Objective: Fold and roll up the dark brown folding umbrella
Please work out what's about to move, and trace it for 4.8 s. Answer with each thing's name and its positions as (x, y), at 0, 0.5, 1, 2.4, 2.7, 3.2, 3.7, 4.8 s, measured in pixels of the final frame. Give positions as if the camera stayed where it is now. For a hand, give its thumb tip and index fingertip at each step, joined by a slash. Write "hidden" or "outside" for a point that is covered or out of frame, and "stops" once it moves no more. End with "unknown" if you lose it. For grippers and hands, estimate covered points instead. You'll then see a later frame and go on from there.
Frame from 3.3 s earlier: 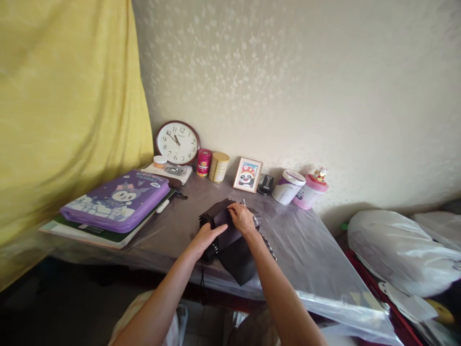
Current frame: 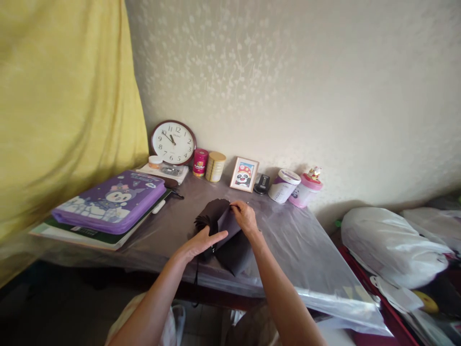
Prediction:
dark brown folding umbrella: (225, 233) (227, 231) (231, 229) (232, 232) (232, 232) (231, 232) (235, 231) (249, 242)
left hand: (223, 232)/(220, 225) (217, 228)/(214, 239) (218, 221)/(220, 220) (217, 224)/(215, 235) (222, 243)/(217, 235) (214, 252)/(218, 246) (221, 253)/(223, 245) (242, 272)/(246, 264)
right hand: (234, 207)/(229, 206) (246, 214)/(243, 210) (258, 222)/(256, 220) (263, 238)/(262, 241) (265, 238)/(263, 237) (264, 237)/(261, 237) (266, 235)/(262, 234) (263, 229)/(258, 229)

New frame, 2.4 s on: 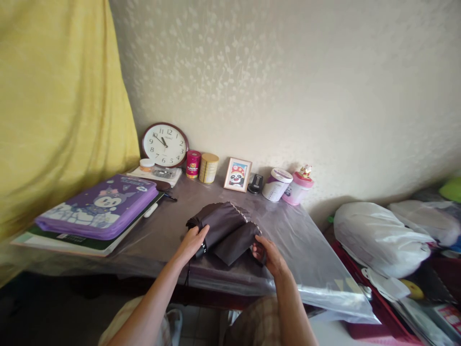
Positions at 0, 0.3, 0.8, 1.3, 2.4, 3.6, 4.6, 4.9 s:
dark brown folding umbrella: (225, 232) (225, 232) (224, 233) (228, 231) (242, 241) (241, 242) stops
left hand: (210, 225)/(208, 236) (215, 243)/(211, 236) (207, 253)/(211, 246) (214, 253)/(216, 245) (235, 271)/(239, 263) (233, 242)/(233, 243) (230, 241)/(228, 265) (231, 249)/(229, 268)
right hand: (255, 237)/(255, 240) (257, 236)/(256, 235) (256, 235)/(254, 235) (258, 233)/(255, 233) (256, 228)/(251, 228) (254, 229)/(250, 226) (253, 236)/(252, 232) (257, 233)/(252, 223)

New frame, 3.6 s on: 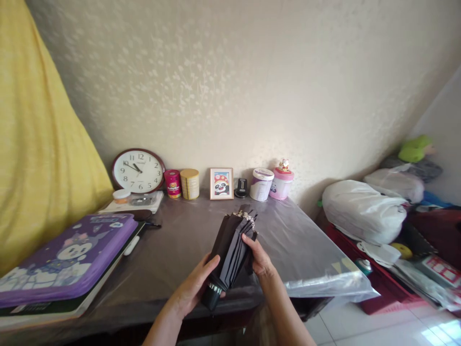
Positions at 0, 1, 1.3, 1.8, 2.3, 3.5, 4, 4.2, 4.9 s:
dark brown folding umbrella: (230, 254) (226, 251) (227, 251) (232, 253) (234, 251) (238, 253) (238, 256) (236, 262) (237, 256)
left hand: (220, 257)/(223, 257) (216, 257)/(218, 284) (218, 266)/(220, 287) (230, 263)/(230, 279) (229, 272)/(223, 250) (238, 273)/(231, 257) (238, 271)/(239, 262) (236, 262)/(237, 262) (242, 271)/(237, 263)

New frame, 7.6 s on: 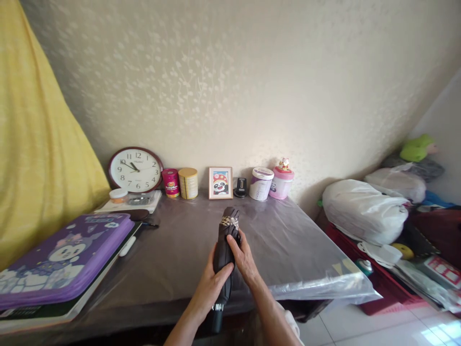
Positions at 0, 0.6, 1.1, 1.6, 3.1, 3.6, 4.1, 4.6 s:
dark brown folding umbrella: (225, 258) (216, 256) (214, 255) (219, 260) (219, 260) (219, 257) (220, 258) (238, 264)
right hand: (230, 238)/(233, 228) (231, 241)/(230, 234) (238, 239)/(236, 238) (238, 244)/(235, 241) (231, 250)/(228, 248) (228, 246)/(231, 248) (237, 237)/(241, 231) (242, 231)/(242, 232)

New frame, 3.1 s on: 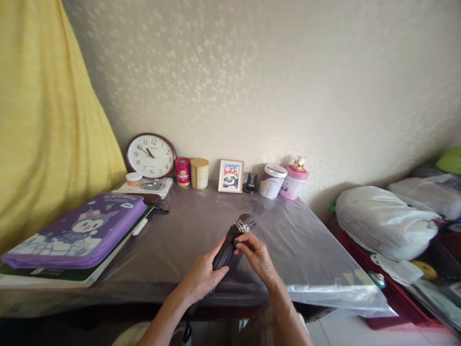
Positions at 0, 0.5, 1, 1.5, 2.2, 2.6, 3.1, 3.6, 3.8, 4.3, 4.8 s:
dark brown folding umbrella: (225, 253) (226, 249) (227, 251) (244, 258) (245, 268) (244, 268) (238, 259) (241, 259) (242, 257) (238, 255) (237, 254)
left hand: (225, 266)/(225, 236) (226, 264)/(223, 235) (232, 258)/(229, 239) (248, 284)/(238, 250) (242, 297)/(236, 306) (249, 303)/(239, 303) (244, 292)/(231, 277) (240, 296)/(223, 258) (235, 299)/(229, 259) (227, 299)/(226, 259) (229, 296)/(223, 257)
right hand: (238, 245)/(236, 242) (236, 240)/(239, 242) (246, 232)/(249, 227) (251, 226)/(250, 228) (268, 225)/(252, 231) (254, 231)/(250, 229) (247, 241)/(247, 229) (251, 236)/(249, 229) (250, 236)/(249, 228) stops

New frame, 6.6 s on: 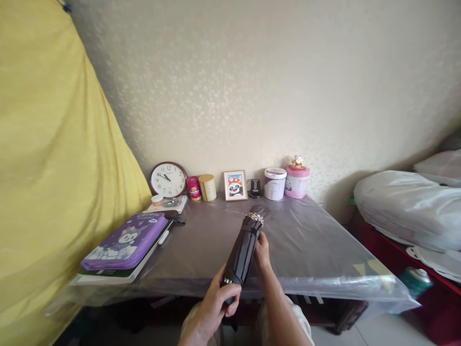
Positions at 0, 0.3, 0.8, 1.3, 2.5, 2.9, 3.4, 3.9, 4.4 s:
dark brown folding umbrella: (243, 251) (237, 250) (240, 252) (231, 243) (231, 248) (233, 247) (220, 227) (228, 217) (244, 222)
left hand: (240, 285)/(240, 275) (231, 283)/(229, 281) (226, 282)/(223, 276) (223, 255)/(220, 267) (208, 270)/(211, 247) (213, 257)/(215, 253) (201, 224)/(201, 226) (206, 215)/(201, 225) (216, 227)/(213, 237)

